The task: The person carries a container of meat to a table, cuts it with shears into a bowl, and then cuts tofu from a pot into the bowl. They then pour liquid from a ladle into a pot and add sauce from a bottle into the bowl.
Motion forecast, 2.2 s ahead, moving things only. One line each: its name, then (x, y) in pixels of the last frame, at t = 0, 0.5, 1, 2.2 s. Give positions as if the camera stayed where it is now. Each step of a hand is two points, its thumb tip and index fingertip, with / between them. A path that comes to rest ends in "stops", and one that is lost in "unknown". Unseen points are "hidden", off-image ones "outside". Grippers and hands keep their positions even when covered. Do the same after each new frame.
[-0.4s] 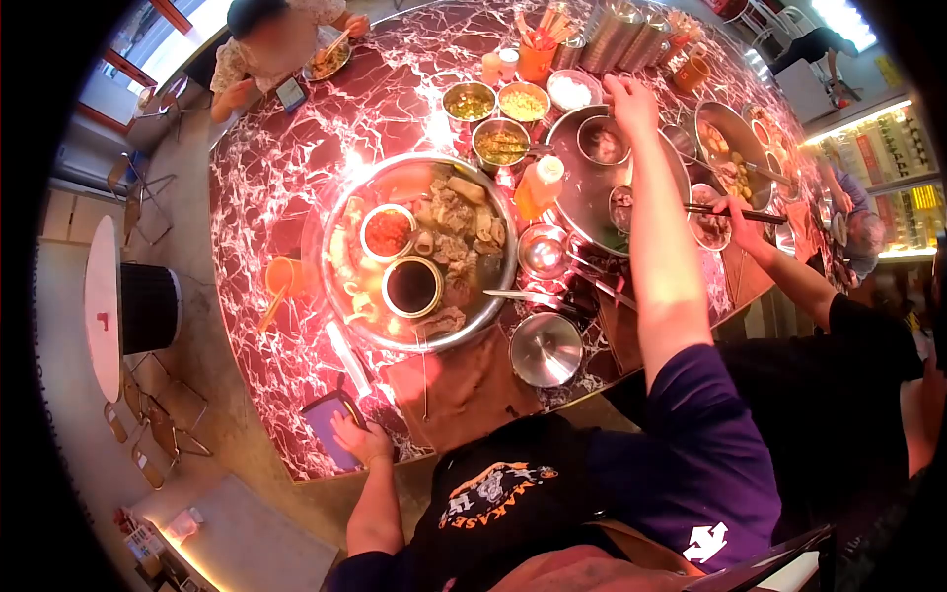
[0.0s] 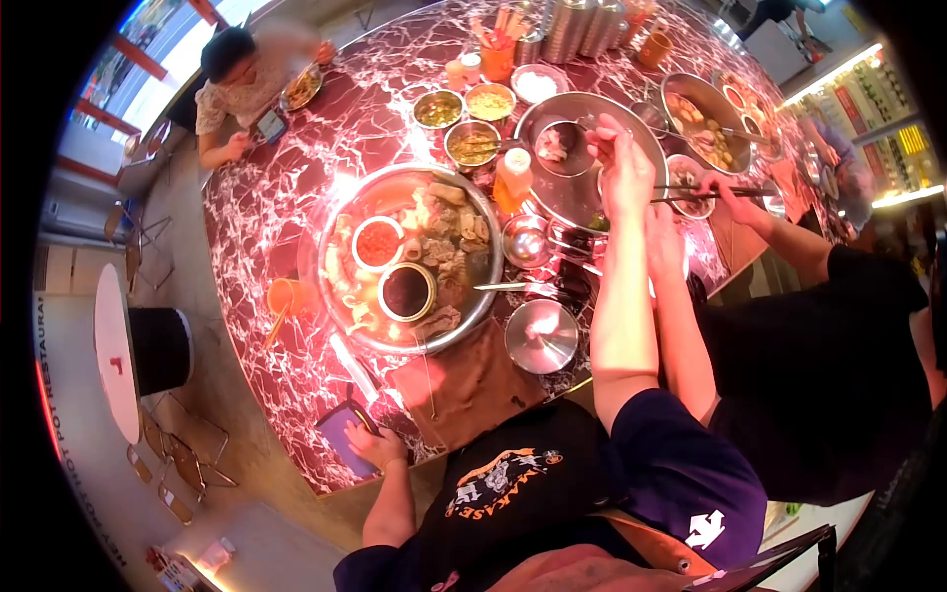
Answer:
dark-handled ladle: (587, 130) (551, 110) (529, 109) hidden
right hand: (623, 132)/(601, 128) (579, 74)/(560, 83) (557, 69)/(564, 71) (557, 527)/(560, 525)

